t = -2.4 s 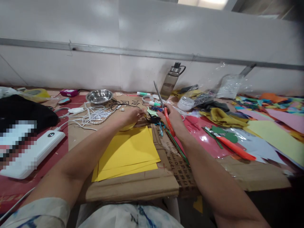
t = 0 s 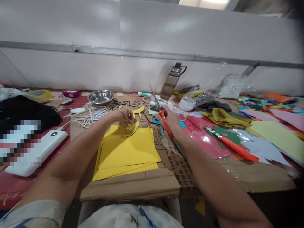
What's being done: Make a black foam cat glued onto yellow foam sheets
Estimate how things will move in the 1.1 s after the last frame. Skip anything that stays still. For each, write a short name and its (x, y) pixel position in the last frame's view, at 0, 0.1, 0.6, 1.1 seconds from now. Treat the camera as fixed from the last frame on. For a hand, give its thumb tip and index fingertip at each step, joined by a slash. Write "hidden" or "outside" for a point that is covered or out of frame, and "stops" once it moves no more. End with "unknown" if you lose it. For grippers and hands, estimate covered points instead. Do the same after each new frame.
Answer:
black and yellow foam crescent tail: (130, 129) (130, 129) (131, 129) (146, 109)
left hand: (132, 126)/(132, 122) (130, 129)/(132, 122) (131, 125)/(131, 123) (142, 104)/(138, 106)

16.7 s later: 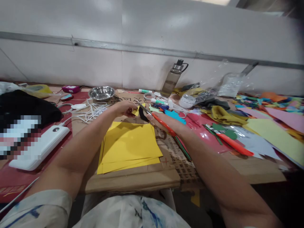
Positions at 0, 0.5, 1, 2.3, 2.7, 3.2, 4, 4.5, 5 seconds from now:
red-handled scissors: (157, 119) (178, 122) hidden (194, 128) stops
black and yellow foam cat body cutout: hidden (133, 109) (133, 109) (136, 119) (142, 125) (139, 127) (130, 141) stops
small yellow foam scrap: (136, 112) (121, 113) hidden hidden hidden hidden hidden hidden hidden
left hand: (138, 110)/(136, 110) (124, 111)/(124, 111) (131, 112)/(132, 108) (125, 111)/(128, 102) (132, 115)/(138, 105) (133, 117)/(137, 111) (129, 134)/(127, 134) (130, 113)/(129, 116) (130, 115)/(129, 117)
right hand: (145, 116)/(152, 122) (168, 121)/(173, 119) unknown

